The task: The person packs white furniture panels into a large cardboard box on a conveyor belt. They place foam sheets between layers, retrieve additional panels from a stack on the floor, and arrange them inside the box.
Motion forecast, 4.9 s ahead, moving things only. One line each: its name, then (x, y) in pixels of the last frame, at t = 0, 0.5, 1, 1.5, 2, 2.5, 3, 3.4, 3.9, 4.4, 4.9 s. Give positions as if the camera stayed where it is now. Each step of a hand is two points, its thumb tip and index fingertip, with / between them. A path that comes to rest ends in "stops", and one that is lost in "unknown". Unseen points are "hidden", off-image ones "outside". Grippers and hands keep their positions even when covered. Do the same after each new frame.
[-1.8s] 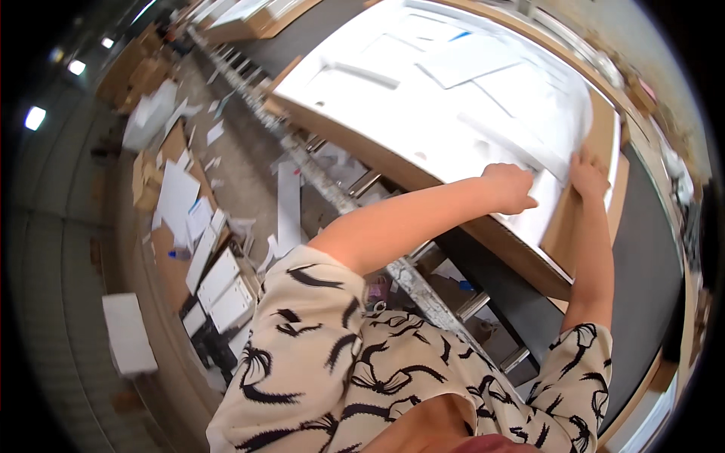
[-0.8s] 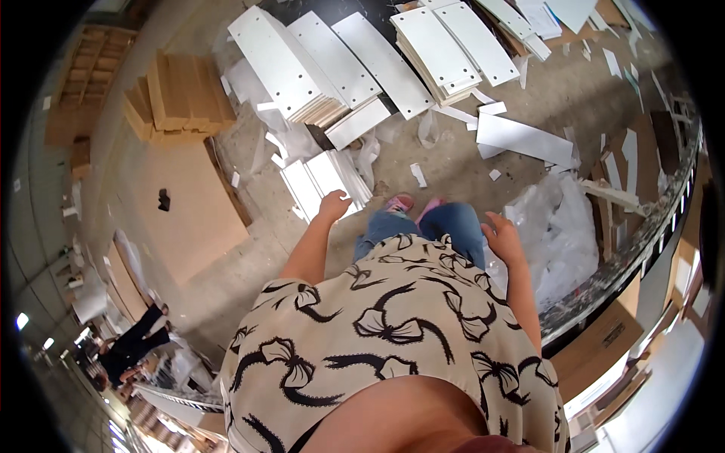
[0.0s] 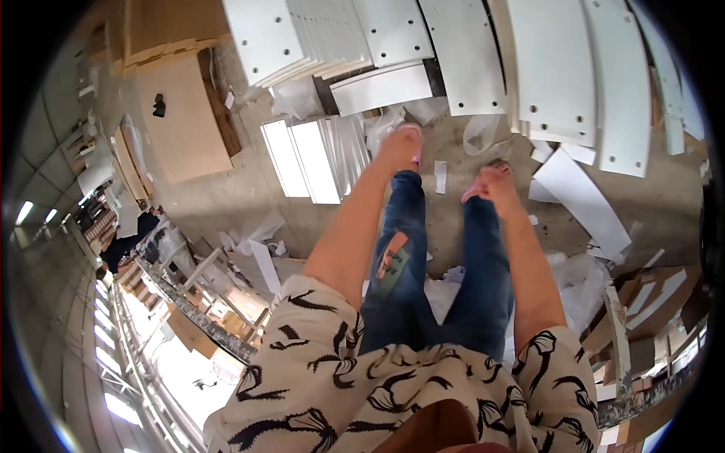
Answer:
long white panel with holes: (393, 25) (388, 56) (404, 77) (404, 90) (404, 90) hidden hidden hidden hidden hidden hidden
long white panel with holes: (467, 51) (467, 51) (467, 51) (451, 71) (443, 78) (409, 78) (437, 33) (437, 33) (437, 33) (437, 33) (398, 71)
short white panel with holes: (552, 57) (552, 57) (552, 57) (552, 57) (552, 57) (552, 57) (542, 84) (520, 94) (543, 133) (406, 85) (417, 96)
short white panel with holes: (621, 85) (621, 85) (621, 85) (621, 85) (621, 85) (621, 85) (621, 85) (613, 115) (548, 133) (408, 87) (418, 99)
left hand: (421, 140)/(415, 139) (388, 67)/(368, 65) (396, 123)/(381, 119) (454, 126)/(440, 116) (407, 100)/(418, 110) (385, 108)/(376, 115) (515, 86)/(505, 89) (501, 111)/(486, 117) (509, 155)/(503, 151) (389, 107)/(381, 114) (395, 107)/(386, 114)
right hand: (481, 177)/(480, 183) (408, 65)/(418, 44) (434, 113)/(449, 95) (475, 120)/(497, 109) (471, 136)/(469, 139) (443, 147)/(449, 143) (515, 156)/(541, 132) (634, 150)/(643, 162) (558, 223)/(554, 222) (439, 130)/(445, 129) (434, 138)/(429, 137)

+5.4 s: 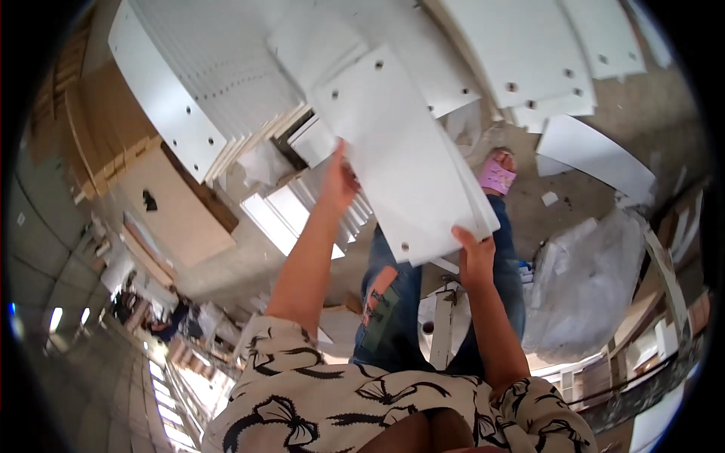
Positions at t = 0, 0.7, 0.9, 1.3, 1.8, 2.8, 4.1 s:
long white panel with holes: (323, 57) hidden hidden hidden outside outside outside
short white panel with holes: (397, 153) outside outside outside outside outside (584, 452)
short white panel with holes: (459, 181) outside outside hidden hidden hidden hidden
right hand: (458, 230)/(469, 212) outside outside outside outside outside outside

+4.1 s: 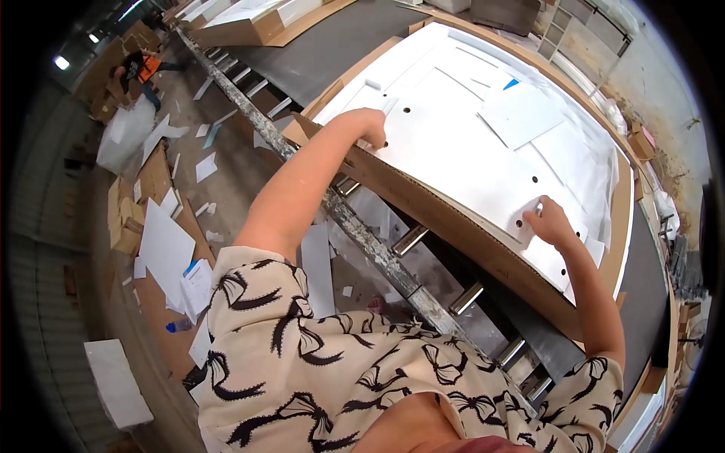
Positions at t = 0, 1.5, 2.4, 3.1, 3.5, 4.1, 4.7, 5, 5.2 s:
short white panel with holes: (459, 164) (417, 130) (401, 128) (396, 120) stops
left hand: (374, 143)/(366, 137) (375, 141)/(354, 131) (434, 187)/(452, 149) (542, 261)/(553, 252) (535, 258)/(538, 257) (339, 352)/(332, 346) (390, 425)/(388, 424) (404, 447)/(405, 445) outside/(417, 451)
right hand: (529, 216)/(538, 208) (476, 184)/(483, 190) (563, 255)/(576, 226) (561, 242)/(561, 210) (553, 234)/(552, 215) (533, 219)/(534, 191) (443, 210)/(438, 190) (378, 419)/(366, 419) (367, 439)/(362, 438)

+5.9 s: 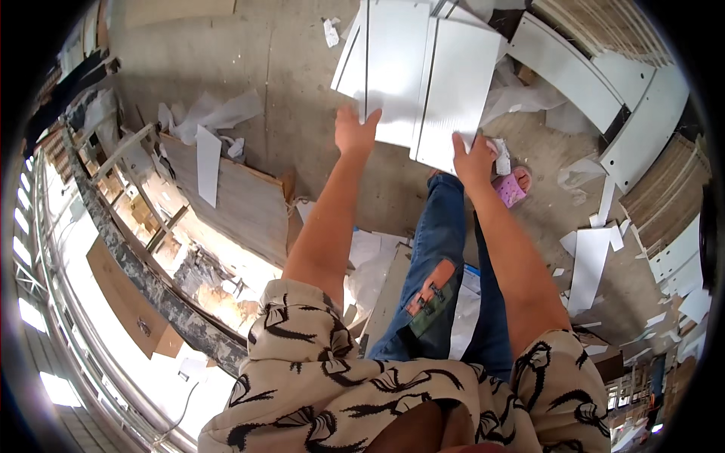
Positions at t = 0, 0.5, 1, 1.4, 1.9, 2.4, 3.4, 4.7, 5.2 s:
pair of grooved white panels: (425, 79) (440, 114) (572, 414) outside outside (442, 441) (451, 443) hidden hidden
long white foam strip: hidden hidden hidden hidden hidden hidden hidden (500, 334) (495, 318)
large clear plastic bag: (514, 341) (514, 341) (514, 341) (514, 341) (514, 341) (514, 341) (514, 341) (514, 341) (498, 341)
left hand: (378, 114)/(350, 106) (389, 159)/(399, 161) (577, 401)/(573, 370) outside outside (525, 443)/(527, 437) (579, 389)/(581, 383) (572, 333)/(572, 329) (513, 314)/(509, 316)
right hand: (453, 133)/(471, 134) (482, 160)/(489, 163) (535, 416)/(550, 398) outside outside/(414, 449) (429, 445)/(426, 437) (434, 449)/(430, 447) (508, 322)/(504, 320) (493, 307)/(491, 303)

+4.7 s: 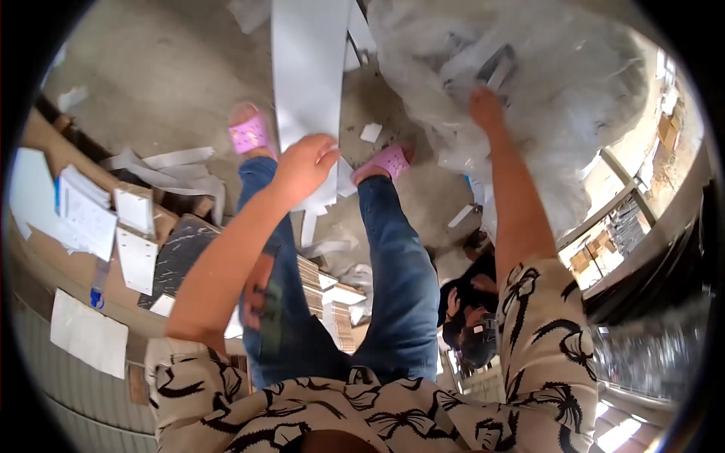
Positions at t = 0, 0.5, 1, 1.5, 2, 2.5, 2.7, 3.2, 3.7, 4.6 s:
long white foam strip: (498, 71) (480, 85) (451, 119) (404, 173) (415, 164) (426, 186) (394, 183) (413, 207) (401, 214) (447, 391)
large clear plastic bag: (521, 91) (504, 126) (505, 136) (505, 151) (500, 144) (480, 160) (489, 189) (491, 191) (485, 200) (435, 73)
left hand: (332, 155)/(329, 144) (440, 121)/(453, 104) (453, 79)/(436, 40) (382, 230)/(374, 218) (383, 210)/(377, 198) (380, 224)/(375, 209) (354, 214)/(352, 202) (375, 246)/(373, 231) (368, 245)/(369, 234) (365, 375)/(360, 347)
right hand: (465, 95)/(468, 97) (466, 101)/(464, 104) (451, 66)/(450, 64) (487, 196)/(486, 195) (467, 152)/(462, 149) (510, 195)/(512, 195) (496, 160)/(496, 157) (499, 227)/(497, 227) (498, 222)/(496, 225) (397, 363)/(395, 326)

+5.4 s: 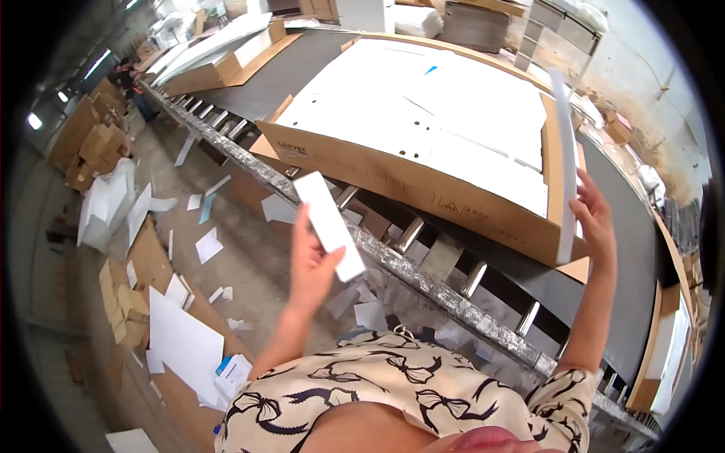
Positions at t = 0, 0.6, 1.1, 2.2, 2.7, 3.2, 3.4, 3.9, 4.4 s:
long white foam strip: (565, 170) (477, 139) (471, 143) (474, 143) hidden hidden hidden hidden hidden
short white foam strip: (330, 225) (408, 148) (402, 149) (400, 155) hidden hidden hidden hidden hidden
left hand: (343, 250)/(311, 207) (410, 131)/(407, 122) (414, 144)/(405, 141) (418, 144)/(422, 125) (407, 147)/(410, 128) (396, 115)/(404, 99) (364, 145)/(368, 133) (407, 301)/(418, 292) (306, 320)/(316, 321)
right hand: (570, 202)/(571, 173) (509, 170)/(503, 151) (510, 166)/(504, 150) (500, 162)/(504, 144) (498, 218)/(505, 209) (356, 432)/(357, 434) (358, 438)/(358, 440) (308, 450)/(304, 448) (336, 357)/(335, 352)

